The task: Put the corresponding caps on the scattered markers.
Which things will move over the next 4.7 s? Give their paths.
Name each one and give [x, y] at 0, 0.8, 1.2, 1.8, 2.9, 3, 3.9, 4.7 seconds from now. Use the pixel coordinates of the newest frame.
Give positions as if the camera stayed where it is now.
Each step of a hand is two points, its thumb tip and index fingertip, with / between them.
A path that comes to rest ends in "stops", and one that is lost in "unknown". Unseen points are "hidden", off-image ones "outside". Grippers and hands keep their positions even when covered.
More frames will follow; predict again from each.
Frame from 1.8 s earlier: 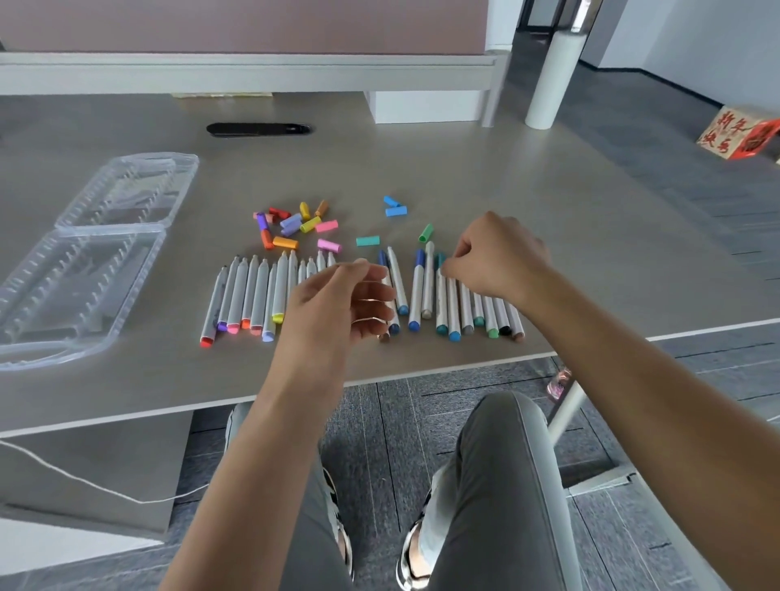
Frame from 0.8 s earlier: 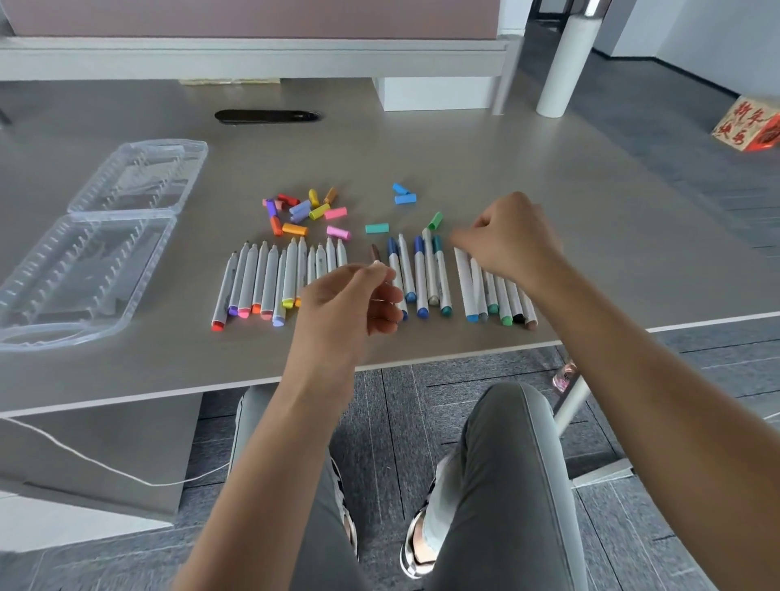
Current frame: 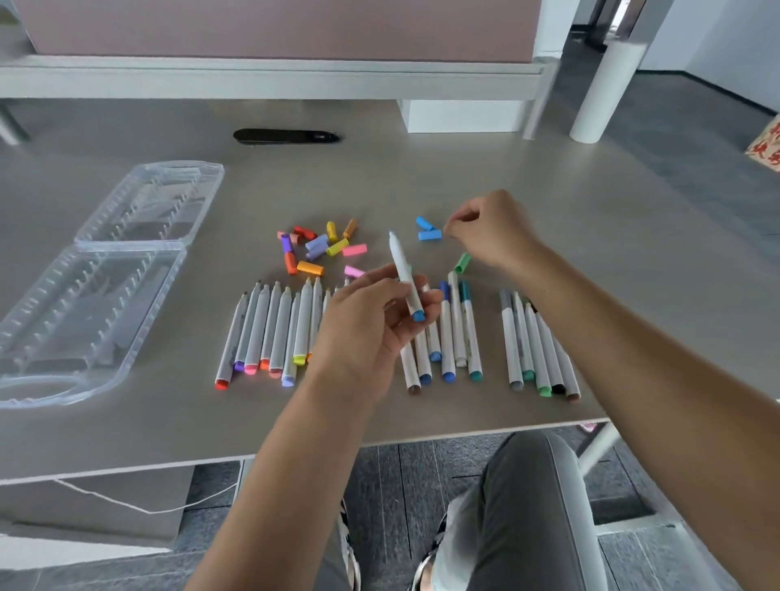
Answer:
blue-ended white marker: [406, 277] [419, 285] [445, 310] [463, 328] [487, 343] stops
blue marker cap: [424, 223] [435, 216] [452, 254] [470, 270] hidden hidden [482, 296] [482, 296]
light-blue-ended white marker: [432, 324] [432, 324] [432, 324] [432, 324] [432, 324] [426, 320] [416, 285] [410, 302]
left hand: [404, 291]/[409, 272] [422, 284]/[454, 277] [452, 300]/[478, 293] [473, 320]/[493, 310] [385, 317]/[405, 318] [384, 320]/[403, 322] [432, 295]/[411, 263] [415, 295]/[421, 273]
right hand: [448, 226]/[446, 228] [437, 206]/[429, 210] [455, 238]/[448, 241] [478, 259]/[469, 254] [430, 281]/[442, 289] [422, 279]/[439, 281] [450, 230]/[447, 228] [437, 249]/[424, 242]

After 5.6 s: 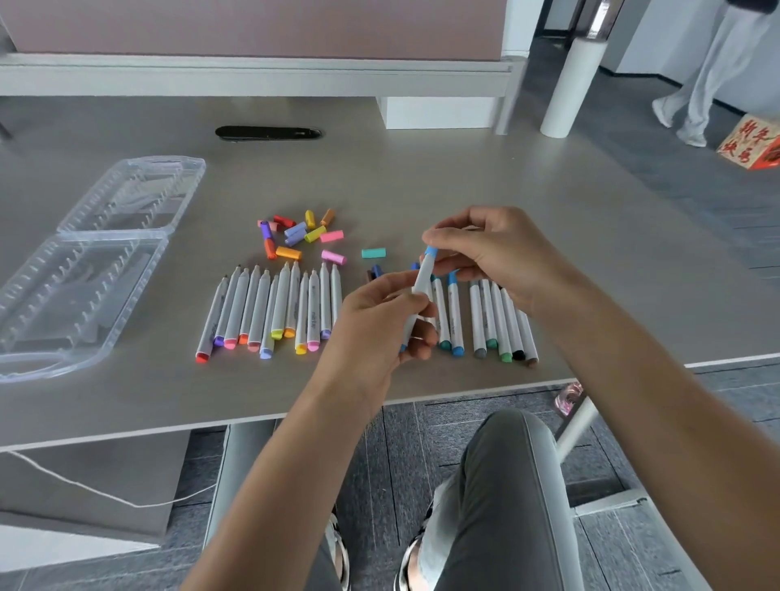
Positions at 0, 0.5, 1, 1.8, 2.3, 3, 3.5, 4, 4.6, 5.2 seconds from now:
light-blue-ended white marker: [417, 296] [482, 280] [560, 322] hidden hidden hidden hidden hidden [568, 302] hidden
light blue marker cap: [430, 252] [478, 251] [541, 271] hidden hidden hidden hidden hidden [548, 275] hidden
teal-ended white marker: [489, 314] [489, 314] [489, 314] [489, 314] [472, 298] [424, 275] [395, 273] [371, 269] [348, 266] [432, 289]
teal marker cap: [373, 253] [373, 253] [373, 253] [373, 253] [373, 253] [373, 253] [373, 253] [373, 253] [368, 250] [443, 235]
left hand: [422, 299]/[430, 277] [465, 291]/[484, 273] [482, 297]/[495, 308] [441, 301]/[461, 315] [441, 299]/[444, 302] [426, 293]/[428, 279] [397, 290]/[398, 276] [374, 286]/[376, 272] [351, 286]/[353, 267] [427, 305]/[439, 286]
right hand: [428, 235]/[430, 237] [477, 235]/[481, 238] [527, 271]/[542, 279] [483, 279]/[492, 286] [458, 254]/[492, 271] [456, 229]/[461, 239] [426, 240]/[437, 241] [426, 239]/[436, 237] [371, 247]/[370, 242] [442, 221]/[443, 223]

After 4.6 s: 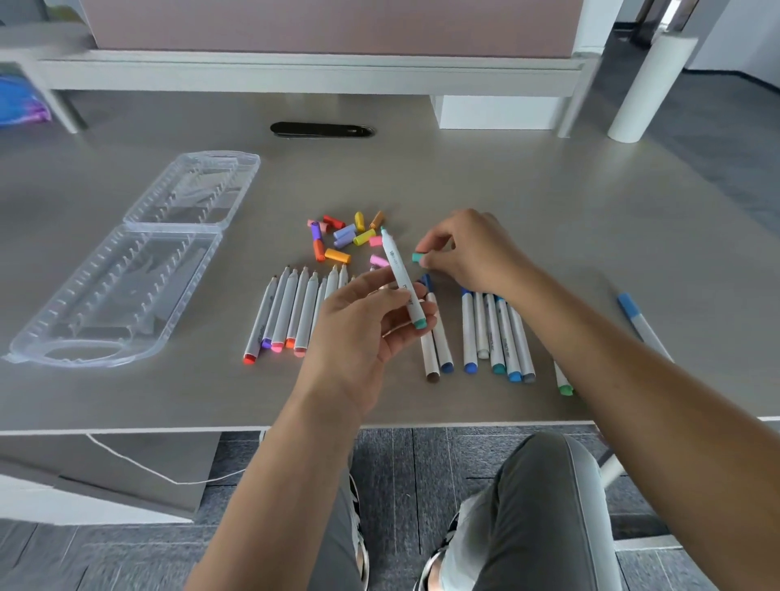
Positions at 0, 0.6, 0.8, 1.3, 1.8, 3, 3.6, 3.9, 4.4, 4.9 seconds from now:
teal-ended white marker: [403, 279] [489, 310] [513, 321] [518, 318] [538, 332] [533, 346] stops
teal marker cap: [418, 257] [502, 248] [510, 259] [519, 261] [539, 274] [521, 296] stops
green-ended white marker: [562, 378] [562, 378] [562, 378] [562, 378] [562, 378] [562, 378] [565, 354] [534, 308] [476, 293] [476, 297]
left hand: [403, 299]/[405, 278] [483, 326]/[497, 305] [507, 334]/[526, 318] [519, 325]/[525, 305] [540, 344]/[541, 319] [488, 321]/[513, 335] [476, 341]/[496, 350] [512, 314]/[499, 309] [481, 308]/[488, 292] [476, 310]/[489, 289]
right hand: [421, 254]/[420, 249] [502, 233]/[503, 235] [504, 242]/[507, 248] [525, 246]/[515, 252] [541, 258]/[535, 258] [543, 313]/[562, 320] [544, 304]/[579, 320] [523, 263]/[554, 294] [482, 248]/[501, 252] [490, 235]/[495, 232]

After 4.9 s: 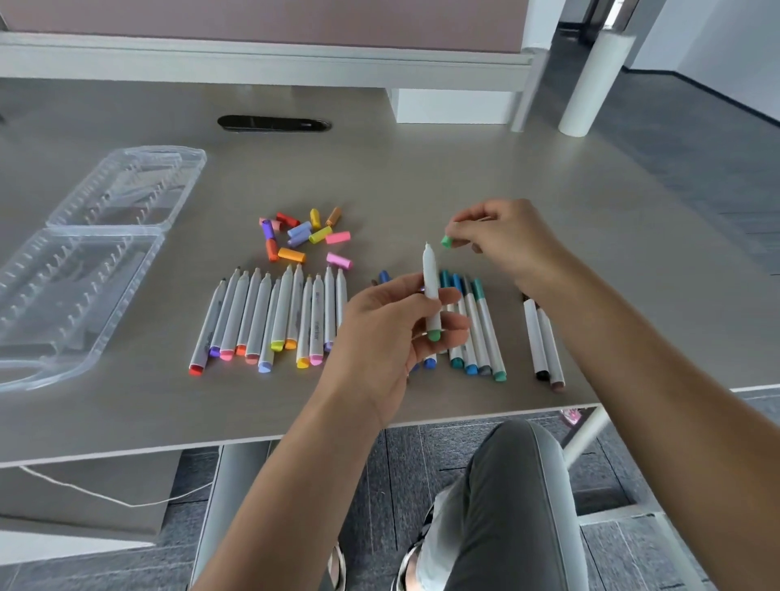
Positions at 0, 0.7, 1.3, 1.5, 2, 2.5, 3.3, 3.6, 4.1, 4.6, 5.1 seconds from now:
light-blue-ended white marker: hidden hidden hidden [591, 311] [532, 313] [550, 334] stops
light blue marker cap: hidden hidden hidden [578, 291] [526, 292] stops
green-ended white marker: [431, 292] [474, 300] [503, 333] [503, 333] [503, 333] [503, 333] [503, 333] [503, 333] hidden hidden hidden
green marker cap: [447, 241] [479, 263] [489, 288] [489, 288] [489, 288] [489, 288] [489, 288] [489, 288] hidden hidden hidden
orange-red-ended white marker: hidden hidden hidden hidden hidden [245, 314] [245, 314] [250, 313] [218, 259] [207, 267] [208, 246]
red marker cap: [289, 221] [289, 221] [289, 221] [289, 221] [289, 221] [289, 221] [289, 221] [289, 221] [288, 221] [287, 221] [277, 188]
black-capped white marker: [535, 339] [535, 339] [535, 339] [535, 339] [511, 311] [517, 330] [517, 330] [517, 330] hidden hidden hidden
left hand: [433, 305]/[445, 283] [473, 328]/[491, 302] [460, 335]/[441, 305] [461, 339]/[446, 314] [431, 340]/[434, 324] [188, 382]/[207, 325] [207, 375]/[216, 332] [194, 367]/[191, 324] [213, 286]/[214, 276] [214, 278]/[229, 255] [208, 268]/[226, 227]
right hand: [447, 229]/[451, 225] [487, 252]/[482, 249] [526, 253]/[527, 258] [580, 290]/[598, 290] [520, 297]/[529, 288] [333, 325]/[323, 301] [261, 286]/[257, 287] [248, 289]/[269, 286] [224, 248]/[245, 268] [301, 211]/[288, 219] [287, 195]/[277, 188]

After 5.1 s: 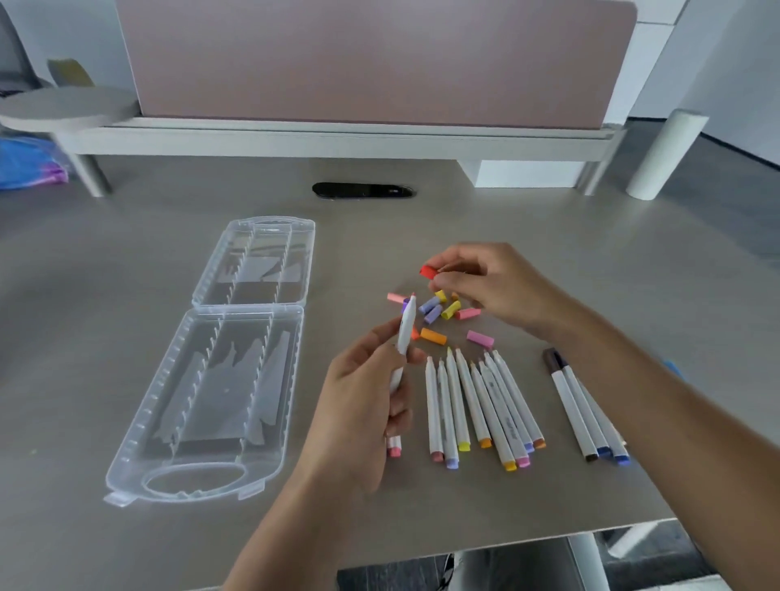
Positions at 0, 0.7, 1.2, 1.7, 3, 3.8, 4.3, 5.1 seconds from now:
orange-red-ended white marker: [403, 342] [431, 366] [425, 357] [421, 406] [415, 412] [422, 407] [429, 391] [428, 433]
red marker cap: [428, 272] [447, 317] [432, 314] hidden [415, 366] [418, 347] [419, 334] [456, 306]
left hand: [400, 363]/[423, 324] [429, 381]/[448, 367] [429, 371]/[448, 362] [363, 389]/[389, 400] [338, 405]/[353, 396] [354, 408]/[349, 412] [428, 384]/[438, 397] [428, 389]/[407, 376]
right hand: [441, 279]/[429, 272] [458, 310]/[444, 301] [441, 315]/[431, 304] [413, 347]/[421, 346] [437, 342]/[443, 367] [405, 351]/[427, 353] [417, 320]/[421, 338] [456, 286]/[456, 321]

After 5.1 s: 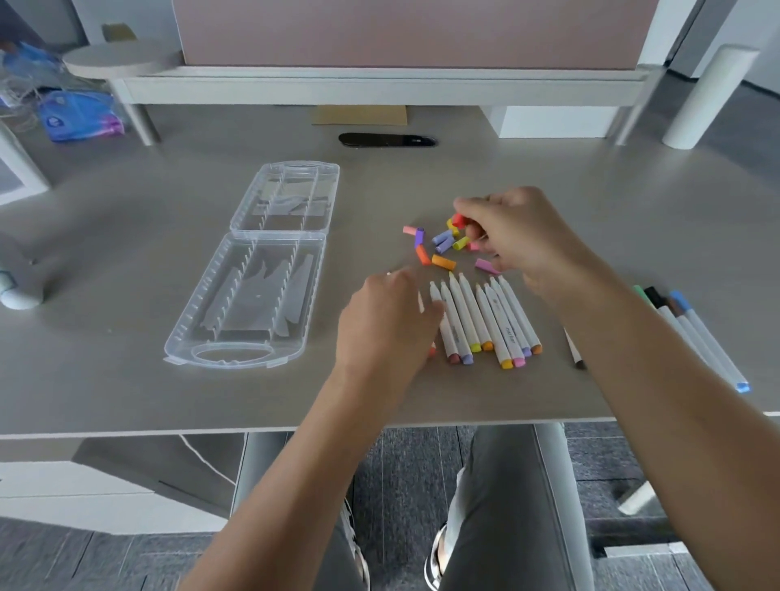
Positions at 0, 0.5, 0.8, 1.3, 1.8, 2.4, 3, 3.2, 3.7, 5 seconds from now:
orange-red-ended white marker: [428, 329] [419, 316] [419, 316] [419, 316] [419, 316] [419, 316] [416, 316] [413, 285] [394, 279] [411, 273]
red marker cap: [459, 221] [423, 250] [418, 242] [413, 250] [405, 262] [378, 281] [367, 287] hidden hidden hidden
red-ended white marker: hidden [380, 298] [383, 279] [398, 277] [395, 285] [375, 298] [375, 312] [378, 325] [386, 357] [386, 357]
left hand: [430, 294]/[414, 286] [365, 310]/[365, 314] [381, 287]/[385, 284] [398, 281]/[401, 280] [392, 286]/[396, 284] [366, 297]/[363, 288] [365, 300]/[367, 295] [387, 289]/[382, 289] [403, 286]/[406, 265] [406, 287]/[424, 289]
right hand: [461, 203]/[460, 237] [430, 236]/[424, 242] [421, 227]/[420, 233] [418, 235]/[412, 232] [411, 245]/[404, 240] [431, 263]/[433, 273] [409, 284]/[437, 281] [421, 258]/[440, 276] [435, 241]/[437, 241] [440, 245]/[430, 234]

